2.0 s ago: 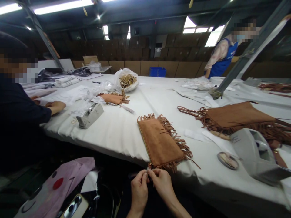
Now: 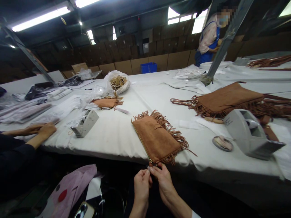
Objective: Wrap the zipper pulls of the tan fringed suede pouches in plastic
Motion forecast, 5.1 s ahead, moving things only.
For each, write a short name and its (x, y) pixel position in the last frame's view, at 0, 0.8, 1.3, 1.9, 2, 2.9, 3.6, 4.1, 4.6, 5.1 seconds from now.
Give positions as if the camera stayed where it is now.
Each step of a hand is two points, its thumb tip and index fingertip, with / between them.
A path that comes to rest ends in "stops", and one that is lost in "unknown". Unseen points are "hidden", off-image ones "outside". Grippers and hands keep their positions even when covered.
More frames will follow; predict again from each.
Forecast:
tan fringed suede pouch: (156, 138) (155, 139) (156, 139) (156, 138) (156, 138) (155, 137) (153, 137) (149, 142) (154, 139) (125, 101)
small clear plastic wrap: (150, 171) (151, 174) (150, 173) (149, 179) (148, 178) (138, 160) (140, 163) (140, 182) (146, 170) (122, 129)
left hand: (150, 169)/(150, 177) (151, 172)/(151, 175) (150, 170)/(151, 178) (150, 183)/(150, 179) (147, 184)/(148, 181) (142, 156)/(147, 157) (145, 166)/(144, 161) (130, 154)/(141, 156) (144, 145)/(147, 144) (117, 96)/(117, 94)
right hand: (150, 167)/(156, 163) (155, 165)/(155, 168) (149, 169)/(154, 167) (154, 161)/(154, 164) (159, 159)/(155, 164) (178, 149)/(175, 146) (165, 147)/(166, 139) (160, 154)/(155, 143) (166, 143)/(167, 136) (164, 149)/(165, 143)

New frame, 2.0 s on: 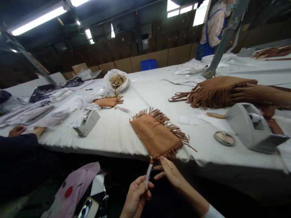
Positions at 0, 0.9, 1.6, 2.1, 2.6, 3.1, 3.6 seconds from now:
tan fringed suede pouch: (156, 135) (155, 134) (154, 134) (149, 140) (154, 136) (123, 100) (117, 101)
small clear plastic wrap: (149, 174) (139, 157) (141, 160) (141, 178) (147, 166) (121, 127) (113, 118)
left hand: (148, 180)/(149, 177) (143, 153)/(148, 154) (146, 163)/(145, 158) (131, 152)/(142, 153) (144, 142)/(147, 141) (115, 95)/(115, 93) (119, 117)/(119, 118)
right hand: (160, 156)/(156, 161) (178, 145)/(175, 143) (166, 144)/(166, 136) (160, 151)/(155, 140) (167, 140)/(167, 133) (165, 146)/(166, 140) (166, 145)/(166, 140)

